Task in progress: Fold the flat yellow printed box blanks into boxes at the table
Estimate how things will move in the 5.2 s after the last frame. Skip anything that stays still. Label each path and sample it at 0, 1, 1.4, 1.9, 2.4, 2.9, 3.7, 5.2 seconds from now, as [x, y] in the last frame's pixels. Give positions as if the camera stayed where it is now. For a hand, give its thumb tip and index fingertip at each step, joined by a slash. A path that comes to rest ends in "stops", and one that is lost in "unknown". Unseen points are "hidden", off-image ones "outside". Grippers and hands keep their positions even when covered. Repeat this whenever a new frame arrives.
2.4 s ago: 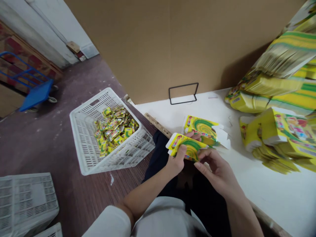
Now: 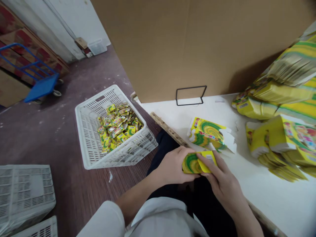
yellow printed box blank: [198, 163] [153, 138] [121, 128] stops
yellow printed box blank: [209, 130] [209, 130] [208, 129] [209, 127] [207, 128] [212, 128] [197, 148] [189, 151]
left hand: [201, 180]/[198, 155] [167, 149]/[165, 135] [166, 140]/[169, 136] [194, 152]/[192, 152] [201, 159]/[197, 157] [169, 153]/[168, 152] [181, 182]/[179, 179] [184, 148]/[201, 146]
right hand: [208, 170]/[201, 155] [225, 159]/[218, 148] [219, 134]/[219, 133] [223, 134]/[221, 136] [221, 134]/[220, 137] [225, 136]/[223, 138] [216, 154]/[215, 157] [195, 167]/[199, 168]

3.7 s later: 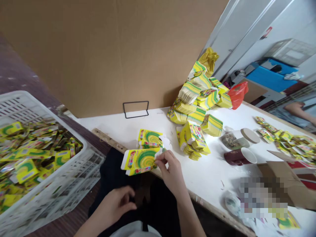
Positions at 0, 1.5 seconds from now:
yellow printed box blank: [142, 160] [134, 167]
left hand: [135, 203]/[133, 200] [125, 167]/[145, 158]
right hand: [158, 160]/[157, 164] [142, 180]/[146, 180]

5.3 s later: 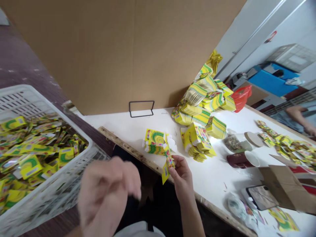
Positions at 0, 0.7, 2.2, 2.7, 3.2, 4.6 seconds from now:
yellow printed box blank: [168, 165] [136, 164] [156, 163] [168, 170] [151, 169] hidden
left hand: [119, 191]/[113, 181] [145, 158]/[141, 159] unknown
right hand: [170, 165]/[171, 158] [143, 187]/[138, 169] [161, 173]/[157, 168] [176, 174]/[174, 152] [153, 178]/[149, 160] [164, 144]/[164, 140]

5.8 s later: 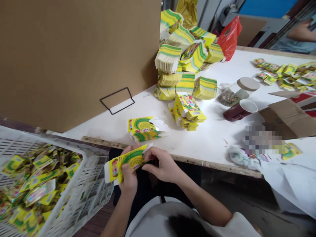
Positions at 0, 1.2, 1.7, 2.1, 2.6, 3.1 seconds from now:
yellow printed box blank: [129, 162] [141, 155] [149, 158] [149, 161] [145, 160] [145, 160]
left hand: [123, 162]/[125, 147] [148, 168]/[138, 145] [154, 166]/[143, 153] [156, 171]/[149, 156] [148, 169]/[142, 153] [149, 168]/[143, 153]
right hand: [142, 169]/[147, 163] [148, 165]/[140, 160] [157, 150]/[145, 149] [144, 164]/[141, 141] [152, 165]/[141, 152] [147, 169]/[145, 141]

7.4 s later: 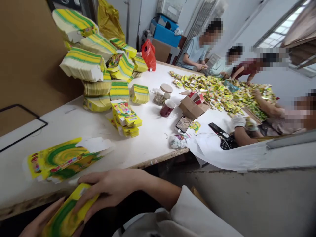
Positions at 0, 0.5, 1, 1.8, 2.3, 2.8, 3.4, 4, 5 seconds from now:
yellow printed box blank: [69, 212] outside hidden hidden hidden hidden hidden hidden hidden
yellow printed box blank: [59, 158] [59, 158] [59, 158] [58, 158] [61, 155] [32, 228] outside outside [83, 210]
right hand: [81, 214]/[75, 209] [81, 207]/[75, 170] [104, 153]/[91, 156] [81, 154]/[81, 147] [88, 155]/[86, 151] [69, 203]/[75, 202] outside/[60, 220] [59, 217]/[59, 215] [69, 212]/[56, 195]

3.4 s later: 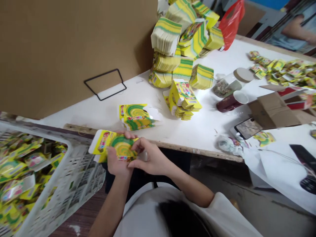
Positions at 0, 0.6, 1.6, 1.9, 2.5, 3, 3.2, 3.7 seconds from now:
yellow printed box blank: [115, 146] [120, 149] [148, 154] [140, 156] [137, 150] hidden hidden hidden
yellow printed box blank: [135, 113] [135, 113] [135, 113] [135, 113] [135, 113] [134, 112] [134, 112] [119, 147]
left hand: [111, 147]/[123, 135] [128, 149]/[121, 145] [152, 164]/[143, 143] [145, 158]/[132, 139] [141, 159]/[137, 142] [59, 163]/[83, 150] [95, 150]/[100, 144] [118, 148]/[125, 137]
right hand: [124, 168]/[133, 152] [137, 150]/[135, 149] [142, 151]/[134, 136] [144, 156]/[129, 145] [140, 161]/[136, 145] [147, 116]/[148, 112] [144, 114]/[146, 114] [140, 144]/[141, 143]

